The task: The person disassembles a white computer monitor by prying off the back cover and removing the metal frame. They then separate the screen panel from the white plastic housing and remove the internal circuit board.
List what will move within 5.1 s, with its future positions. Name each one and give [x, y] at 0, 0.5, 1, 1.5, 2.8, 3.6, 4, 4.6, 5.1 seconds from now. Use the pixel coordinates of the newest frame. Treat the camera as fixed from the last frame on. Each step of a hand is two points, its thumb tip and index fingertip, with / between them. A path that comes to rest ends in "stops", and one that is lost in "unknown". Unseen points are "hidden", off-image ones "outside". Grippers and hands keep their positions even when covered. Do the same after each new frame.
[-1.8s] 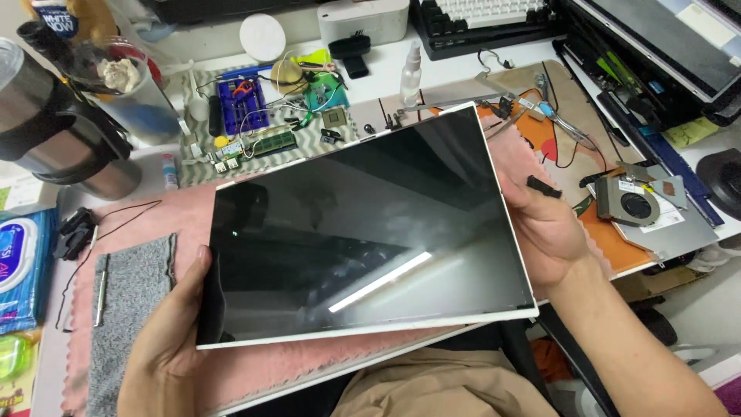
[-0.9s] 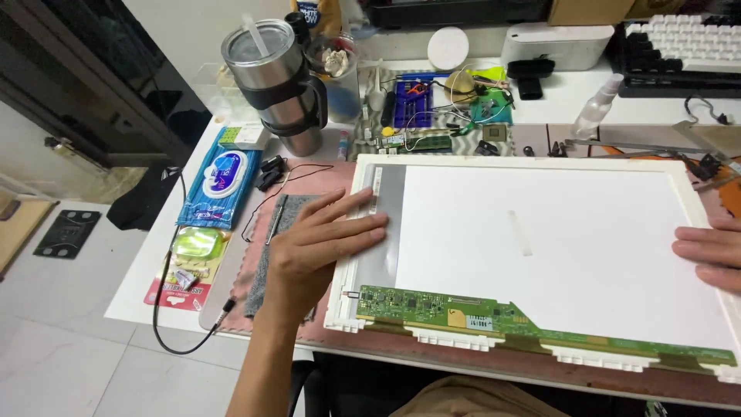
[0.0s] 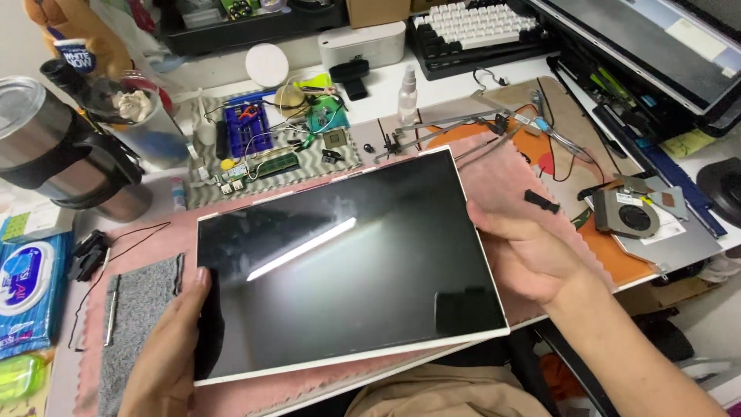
black LCD glass panel: [342, 272] [374, 298] [380, 301] [341, 270] [350, 257] [322, 279] [328, 282] [316, 283] [300, 286]
white plastic screen frame: [342, 276] [375, 301] [383, 303] [341, 273] [353, 259] [320, 285] [325, 288] [332, 282] [335, 284]
left hand: [202, 272]/[213, 283] [237, 278]/[276, 285] [243, 277]/[271, 274] [200, 279]/[219, 284] [196, 272]/[254, 253] [204, 275]/[270, 258] [204, 284]/[268, 269] [207, 282]/[263, 276] [207, 279]/[251, 296]
right hand: [472, 212]/[452, 209] [507, 220]/[439, 226] [522, 247]/[435, 240] [473, 201]/[460, 185] [462, 205]/[455, 182] [356, 359]/[344, 332] [344, 368]/[339, 350] [329, 363]/[320, 349] [328, 343]/[330, 328]

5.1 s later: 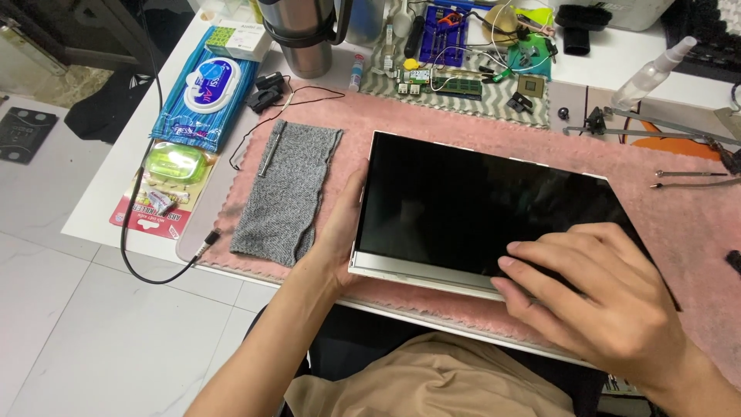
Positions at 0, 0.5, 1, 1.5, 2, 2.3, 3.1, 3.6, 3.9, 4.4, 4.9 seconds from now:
black LCD glass panel: [492, 211] [523, 178] [546, 155] [542, 178] [517, 187] [499, 201] stops
white plastic screen frame: [492, 228] [508, 235] [531, 227] [501, 343] [505, 344] [495, 338] [483, 354] [489, 353] [474, 353] [490, 353] [495, 342]
silvery translucent diffuser sheet stack: [434, 273] [501, 238] [531, 227] [501, 343] [505, 344] [495, 338] [483, 354] [489, 353] [474, 353] [490, 353] [495, 345]
left hand: [372, 159]/[406, 196] [386, 176]/[416, 191] [394, 188]/[408, 194] [376, 283]/[401, 299] [370, 290]/[388, 308] [369, 291]/[383, 308] [376, 291]/[404, 313] [331, 289]/[389, 329] [325, 296]/[327, 314] [481, 309]/[486, 261] [528, 304]/[517, 269]
right hand: [495, 279]/[511, 267] [533, 202]/[540, 190] [567, 166]/[586, 159] [597, 110]/[599, 102] [517, 111]/[512, 117] [498, 138]/[493, 138] [659, 302]/[646, 285] [604, 305]/[592, 274] [600, 343]/[591, 286] [599, 351]/[588, 299] [572, 334]/[568, 288]

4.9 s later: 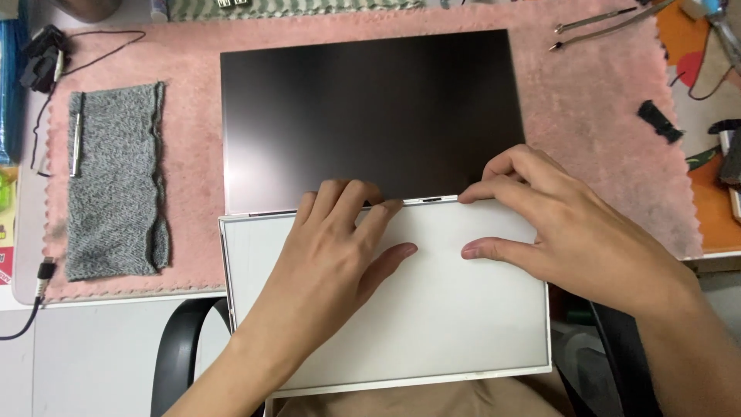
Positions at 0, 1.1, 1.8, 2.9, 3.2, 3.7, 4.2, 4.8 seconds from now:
white plastic screen frame: [388, 292] [391, 271] [383, 282] [383, 286] [386, 287] [385, 289] [385, 293] [383, 295]
silvery translucent diffuser sheet stack: [388, 295] [391, 273] [383, 289] [383, 290] [385, 290] [384, 290] [383, 294] [383, 297]
left hand: [411, 243]/[393, 205] [393, 223]/[370, 195] [361, 225]/[348, 234] [361, 242]/[356, 236] [360, 242]/[360, 234] [359, 235]/[359, 237] [352, 244]/[360, 235] [360, 261]/[381, 210]
right hand: [471, 255]/[464, 204] [493, 217]/[500, 210] [501, 220]/[503, 224] [474, 253]/[472, 213] [462, 260]/[457, 213] [447, 278]/[458, 229] [435, 281]/[454, 221] [462, 270]/[460, 211]

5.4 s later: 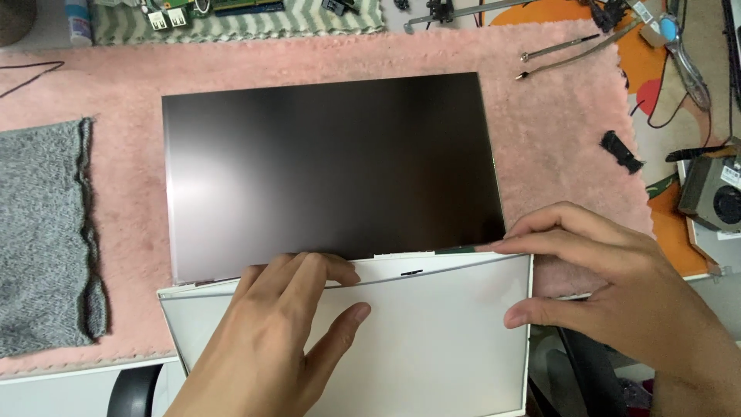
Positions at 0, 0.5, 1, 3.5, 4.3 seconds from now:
white plastic screen frame: [357, 351] [353, 344] [356, 343] [349, 350] [369, 328]
silvery translucent diffuser sheet stack: [365, 353] [366, 368] [393, 397] hidden [338, 178]
white reflector sheet: hidden [423, 277] [415, 308] [349, 350] [369, 328]
left hand: [358, 310]/[347, 288] [375, 329]/[346, 310] [387, 369]/[340, 339] outside/[198, 409] outside/[218, 403]
right hand: [508, 321]/[493, 251] [519, 343]/[494, 256] [541, 270]/[496, 257] unknown

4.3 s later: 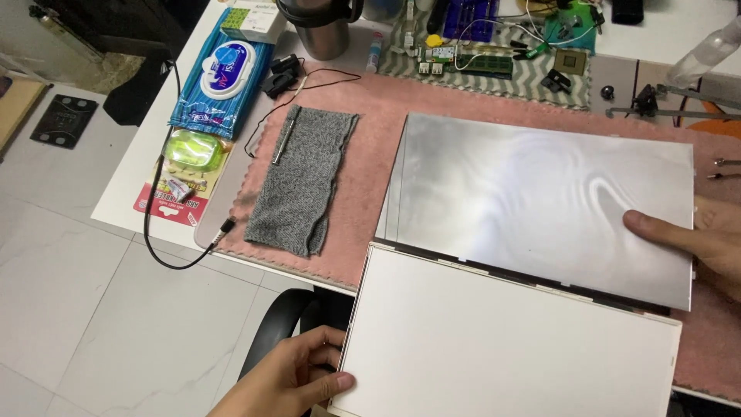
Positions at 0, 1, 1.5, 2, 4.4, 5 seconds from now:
white plastic screen frame: [509, 350] [495, 366] [510, 357] [512, 355] [551, 206] [551, 213]
white reflector sheet: [509, 350] [503, 364] [516, 356] [515, 354] [558, 209] [558, 221]
left hand: [351, 380]/[358, 356] [334, 346]/[335, 323] [400, 252]/[413, 239] [390, 247]/[398, 246] [391, 245]/[403, 230] [379, 235]/[392, 255]
right hand: [626, 217]/[621, 205] [603, 339]/[592, 299] [600, 305]/[592, 302] [634, 303]/[610, 284] [718, 274]/[706, 242] [714, 285]/[705, 238]

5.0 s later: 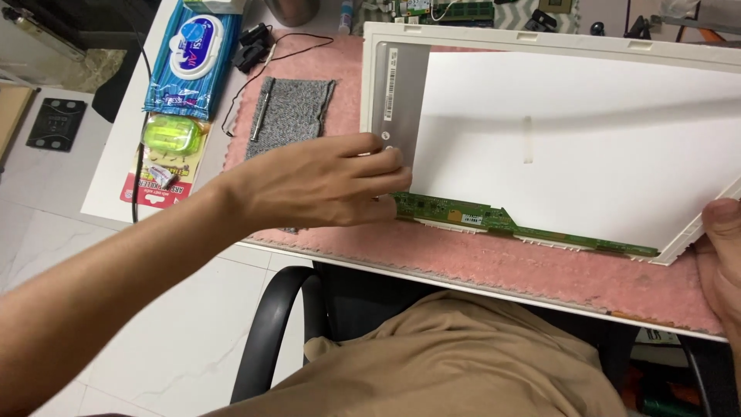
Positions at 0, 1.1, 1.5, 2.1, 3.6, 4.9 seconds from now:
white plastic screen frame: [544, 141] [541, 139] [545, 141] [552, 138] [489, 325] [511, 347]
white reflector sheet: [550, 145] [547, 139] [551, 141] [558, 138] [494, 121] [494, 121]
long green circuit board: [504, 222] [499, 222] [498, 220] [498, 218] [505, 245] [503, 252]
left hand: [365, 181]/[380, 200] [366, 201]/[365, 186] [360, 203]/[369, 187] [371, 202]/[362, 189] [337, 237]/[334, 260] [342, 268]/[348, 251]
right hand: [720, 200]/[712, 155] [721, 205]/[729, 206] [717, 198]/[737, 164] [718, 199]/[736, 164] [638, 338]/[624, 293] [673, 374]/[671, 304]

